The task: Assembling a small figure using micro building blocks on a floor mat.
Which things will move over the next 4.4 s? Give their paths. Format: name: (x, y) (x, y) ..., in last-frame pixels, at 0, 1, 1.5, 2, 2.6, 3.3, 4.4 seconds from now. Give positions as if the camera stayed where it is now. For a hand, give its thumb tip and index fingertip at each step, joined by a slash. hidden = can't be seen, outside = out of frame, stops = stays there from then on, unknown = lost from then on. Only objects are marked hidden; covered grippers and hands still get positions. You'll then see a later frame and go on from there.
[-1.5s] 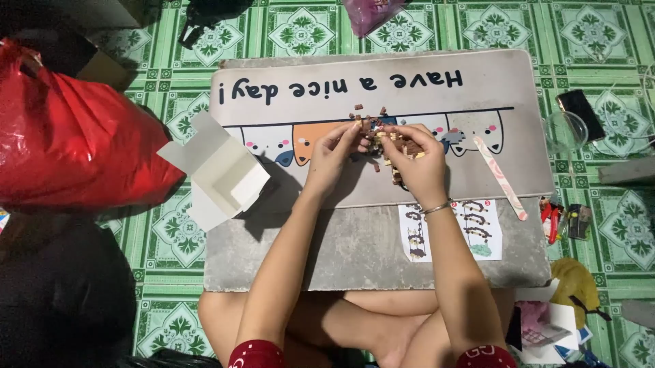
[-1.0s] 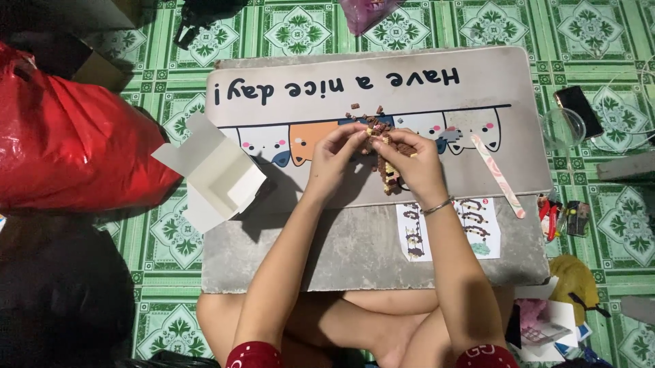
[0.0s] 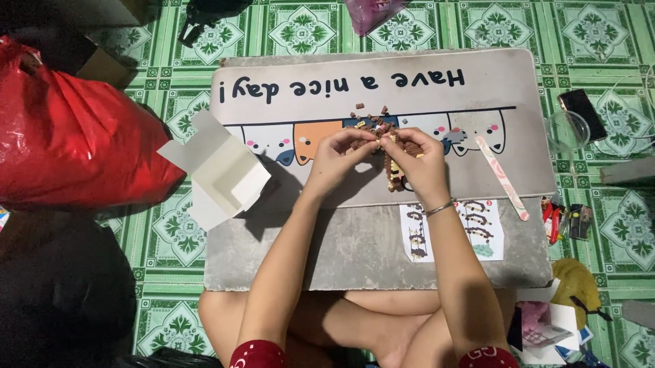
left hand: (381, 147)/(376, 135) (377, 147)/(376, 132) (371, 140)/(371, 127) (380, 142)/(378, 129) (377, 148)/(376, 136) (381, 149)/(383, 134) (370, 139)/(369, 128)

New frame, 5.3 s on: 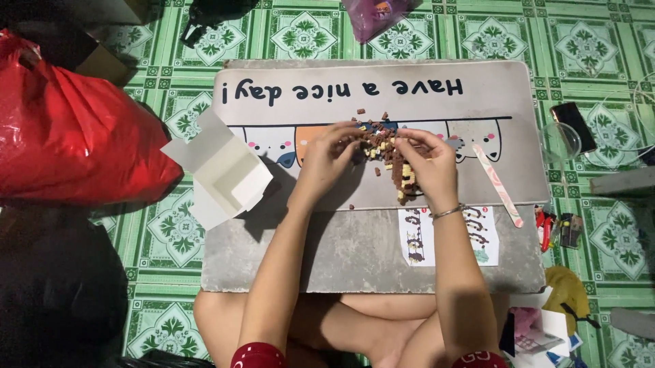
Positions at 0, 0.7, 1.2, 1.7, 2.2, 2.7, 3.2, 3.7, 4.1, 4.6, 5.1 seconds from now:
brown and cream micro-block figure: (403, 171) (416, 154) (390, 141) (388, 147) (374, 137) (379, 137) (374, 135) (374, 138) (379, 136) (397, 132) (391, 132)
long brown and cream block section: hidden hidden hidden hidden hidden hidden hidden hidden hidden (370, 140) (330, 122)
left hand: (360, 144)/(365, 131) (359, 165)/(360, 142) (392, 148)/(381, 127) (384, 146)/(378, 123) (363, 128)/(352, 116) (379, 139)/(367, 120) (374, 139)/(361, 118) (378, 145)/(368, 119) (380, 148)/(374, 125) (373, 146)/(362, 126) (335, 129)/(327, 103)
right hand: (394, 141)/(400, 130) (437, 121)/(425, 121) (406, 135)/(407, 118) (391, 145)/(391, 127) (378, 147)/(394, 124) (386, 139)/(396, 124) (388, 140)/(395, 127) (387, 142)/(394, 129) (389, 141)/(389, 122) (403, 138)/(403, 124) (413, 132)/(414, 119)

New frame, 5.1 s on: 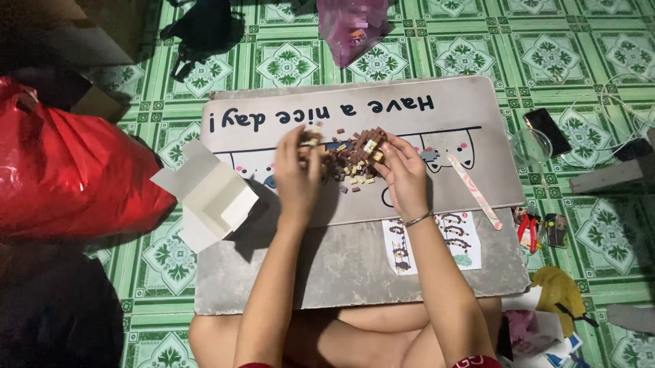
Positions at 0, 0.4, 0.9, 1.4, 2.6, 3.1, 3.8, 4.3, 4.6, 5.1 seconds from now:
brown and cream micro-block figure: (366, 148) (361, 148) (355, 152) (353, 152) (356, 159) (355, 158) (361, 158) (374, 152) (365, 154) (357, 154)
long brown and cream block section: (307, 143) (273, 156) stops
left hand: (313, 149)/(304, 126) (334, 158)/(329, 127) (354, 160)/(344, 140) (354, 160)/(344, 141) (357, 160)/(351, 147) (357, 158)/(350, 148) (360, 160)/(354, 148) (370, 168)/(368, 157) (369, 165)/(354, 142) (355, 158)/(342, 130)
right hand: (386, 147)/(386, 136) (374, 151)/(382, 141) (360, 160)/(368, 140) (360, 160)/(362, 142) (359, 162)/(356, 141) (365, 160)/(361, 139) (375, 159)/(369, 141) (390, 155)/(387, 135) (384, 154)/(378, 137) (354, 164)/(366, 136)

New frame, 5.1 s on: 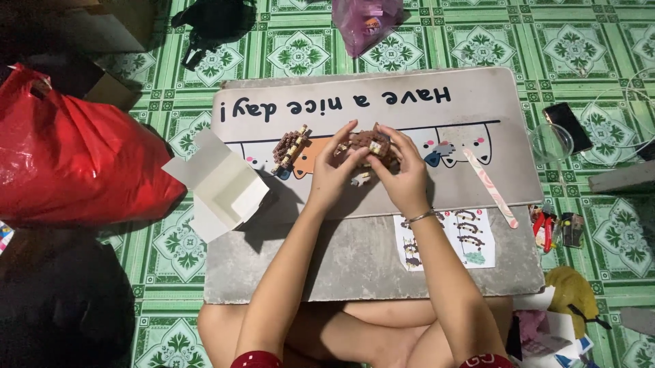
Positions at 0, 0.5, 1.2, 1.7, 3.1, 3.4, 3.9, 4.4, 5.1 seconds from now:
brown and cream micro-block figure: (369, 146) (366, 151) (368, 155) (390, 151) (372, 152) (376, 156) (370, 159) (375, 154) (384, 155)
small round brown block section with white center: hidden hidden hidden (321, 153) (305, 167) stops
left hand: (367, 150)/(355, 121) (368, 149)/(367, 135) (338, 141)/(341, 130) (333, 140)/(332, 139) (366, 155)/(367, 150) (370, 152)/(369, 143) (354, 150)/(355, 143) (362, 150)/(363, 142) (366, 152)/(365, 141)
right hand: (367, 157)/(380, 128) (366, 155)/(368, 136) (367, 157)/(368, 140) (387, 144)/(389, 131) (369, 151)/(371, 136) (367, 162)/(368, 142) (360, 159)/(365, 145) (368, 157)/(375, 140) (393, 163)/(384, 134)

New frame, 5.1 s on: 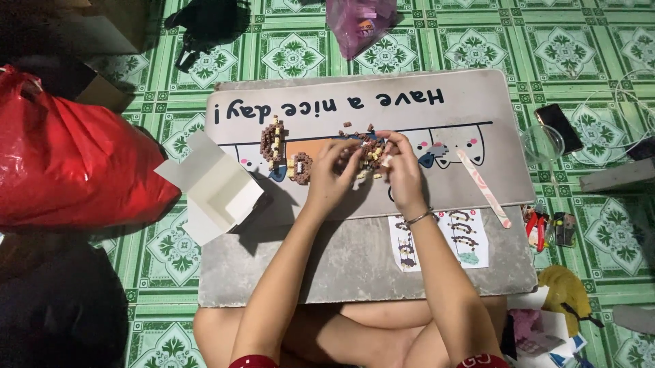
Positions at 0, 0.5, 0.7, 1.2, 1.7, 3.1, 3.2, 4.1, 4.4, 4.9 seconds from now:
brown and cream micro-block figure: (380, 155) (370, 158) (370, 154) (367, 158) (366, 156) stops
left hand: (362, 153)/(361, 142) (365, 152)/(364, 141) (362, 150)/(362, 137) (352, 146)/(365, 146) (359, 152)/(361, 149) (351, 144)/(365, 145) (347, 143)/(360, 141) (361, 153)/(358, 143) (341, 144)/(337, 135) (358, 148)/(357, 137)
right hand: (389, 163)/(379, 135) (363, 160)/(365, 146) (359, 161)/(360, 149) (362, 157)/(364, 146) (360, 161)/(359, 154) (352, 164)/(362, 142) (360, 160)/(365, 141) stops

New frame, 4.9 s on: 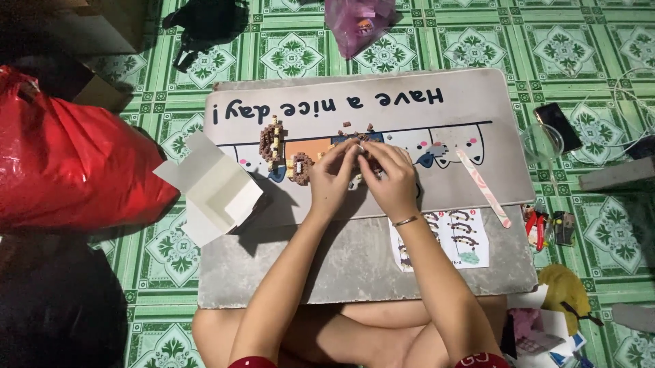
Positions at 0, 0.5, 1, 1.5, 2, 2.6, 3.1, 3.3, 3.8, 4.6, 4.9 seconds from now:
right hand: (362, 156)/(362, 143) (364, 156)/(362, 146) (361, 156)/(359, 149) (361, 156)/(360, 145) (362, 155)/(361, 149) (363, 155)/(362, 148) (366, 157)/(362, 148) (367, 160)/(365, 149) (385, 150)/(376, 138) (365, 162)/(364, 154) (368, 158)/(365, 147)

